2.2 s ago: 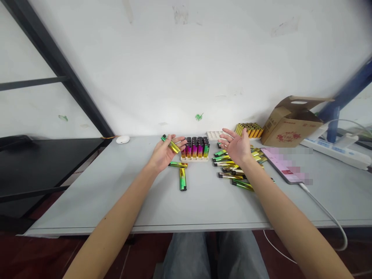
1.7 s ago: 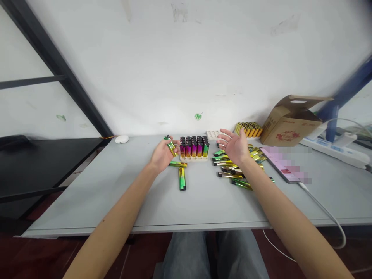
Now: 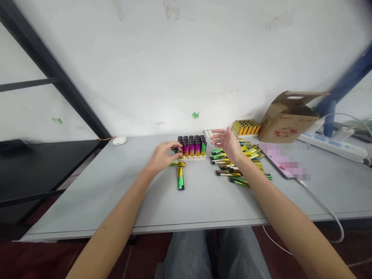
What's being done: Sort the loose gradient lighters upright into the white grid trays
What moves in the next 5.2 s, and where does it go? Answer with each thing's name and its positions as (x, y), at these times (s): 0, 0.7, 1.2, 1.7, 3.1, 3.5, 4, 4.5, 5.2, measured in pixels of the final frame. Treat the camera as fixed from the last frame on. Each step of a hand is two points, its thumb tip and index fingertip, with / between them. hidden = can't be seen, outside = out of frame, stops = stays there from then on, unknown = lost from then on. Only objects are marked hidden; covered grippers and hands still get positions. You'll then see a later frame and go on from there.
green-gold gradient lighter: (177, 164) (177, 164) (173, 157) (161, 141) (169, 147) (169, 147) (166, 145) (167, 142) (179, 149)
left hand: (181, 154)/(183, 148) (172, 165)/(171, 156) (172, 157)/(173, 154) (161, 133)/(165, 133) (169, 143)/(171, 146) (168, 142)/(171, 146) (161, 137)/(168, 144) (172, 138)/(174, 142) (187, 151)/(191, 152)
right hand: (230, 123)/(214, 132) (213, 138)/(207, 142) (208, 144)/(205, 148) (210, 142)/(204, 145) (210, 143)/(204, 146) (210, 143)/(204, 146) (211, 143)/(204, 146) (210, 143)/(204, 146) (203, 147)/(197, 144)

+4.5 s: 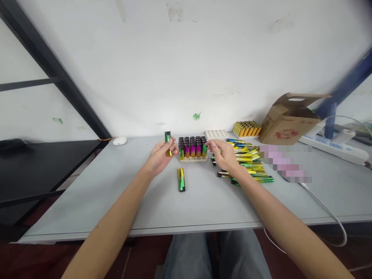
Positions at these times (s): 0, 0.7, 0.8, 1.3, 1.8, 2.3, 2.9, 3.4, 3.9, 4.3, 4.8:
green-gold gradient lighter: (169, 143) (180, 150) (184, 153) (192, 147) (188, 153) stops
green-gold gradient lighter: (181, 180) (181, 180) (181, 180) (181, 180) (181, 180) (181, 180) (174, 166) (165, 153) (164, 141) (159, 140) (163, 141)
left hand: (173, 139)/(175, 142) (188, 152)/(193, 153) (191, 156)/(196, 156) (185, 148)/(188, 148) (172, 143)/(177, 147) (173, 148)/(174, 145) (175, 171)/(172, 169) (170, 149)/(169, 149) (169, 145)/(166, 142) (162, 138)/(161, 145) (161, 136)/(170, 137)
right hand: (212, 144)/(205, 147) (204, 148)/(199, 145) (199, 152)/(195, 148) (198, 146)/(196, 142) (191, 156)/(188, 151) (192, 155)/(188, 146) (201, 148)/(201, 138) (202, 148)/(203, 134) (203, 148)/(203, 135) (203, 149)/(202, 137) (204, 148)/(200, 138)

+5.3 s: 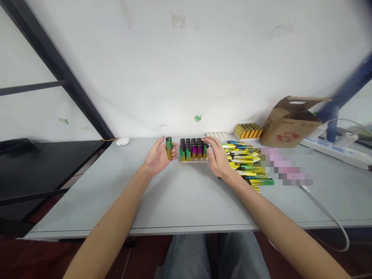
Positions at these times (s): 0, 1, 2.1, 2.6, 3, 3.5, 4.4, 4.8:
green-gold gradient lighter: (169, 148) (172, 151) (171, 146) (181, 154) (188, 160) (194, 157) stops
left hand: (165, 136)/(175, 145) (173, 145)/(174, 150) (171, 139)/(176, 143) (185, 148)/(188, 150) (196, 158)/(198, 156) (200, 165)/(200, 167) (184, 155)/(181, 144) (186, 157)/(178, 142)
right hand: (208, 149)/(202, 141) (207, 150)/(201, 141) (206, 149)/(201, 140) (206, 150)/(200, 141) (201, 150)/(195, 151) (200, 150)/(199, 150) (199, 152)/(196, 148) (212, 143)/(209, 140)

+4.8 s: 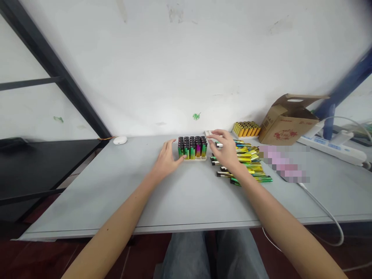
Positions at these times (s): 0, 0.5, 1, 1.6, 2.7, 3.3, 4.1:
green-gold gradient lighter: hidden hidden hidden (239, 130) (218, 145) (218, 145) (213, 149)
right hand: (211, 142)/(207, 138) (222, 149)/(217, 148) (216, 153)/(214, 150) (242, 124)/(241, 126) (219, 134)/(220, 148) (217, 135)/(220, 147) (212, 140)/(214, 151)

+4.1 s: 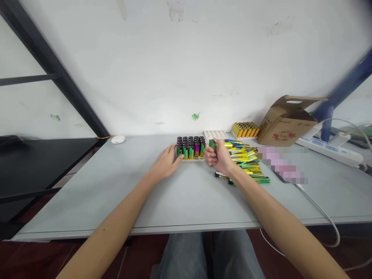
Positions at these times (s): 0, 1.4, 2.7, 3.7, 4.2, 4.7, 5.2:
green-gold gradient lighter: (212, 149) (207, 150) (197, 153) stops
left hand: (182, 156)/(179, 145) (182, 156)/(179, 142) (183, 158)/(181, 146) (182, 160)/(181, 151) stops
right hand: (211, 140)/(213, 151) (206, 143)/(197, 143) (200, 154)/(197, 145) (221, 139)/(213, 136) (215, 158)/(213, 157) (213, 157)/(214, 154) (217, 147)/(218, 143)

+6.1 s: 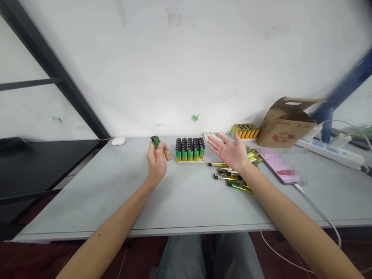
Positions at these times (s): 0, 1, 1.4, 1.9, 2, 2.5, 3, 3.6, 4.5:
green-gold gradient lighter: (159, 147) (165, 151) (166, 151) (165, 150) (165, 150) (167, 152) (167, 147) (185, 157) (205, 151)
left hand: (162, 143)/(164, 149) (162, 141)/(166, 150) (164, 143)/(167, 151) (163, 144)/(166, 149) (163, 144)/(167, 149) (164, 144)/(168, 150) (165, 141)/(170, 144) (189, 156)/(193, 155) (183, 148)/(191, 162)
right hand: (238, 131)/(215, 133) (236, 132)/(216, 135) (236, 132)/(217, 135) (236, 133)/(217, 136) (235, 133)/(217, 136) (233, 133)/(216, 137) (233, 132)/(215, 137) (211, 147)/(206, 146) (210, 148)/(213, 142)

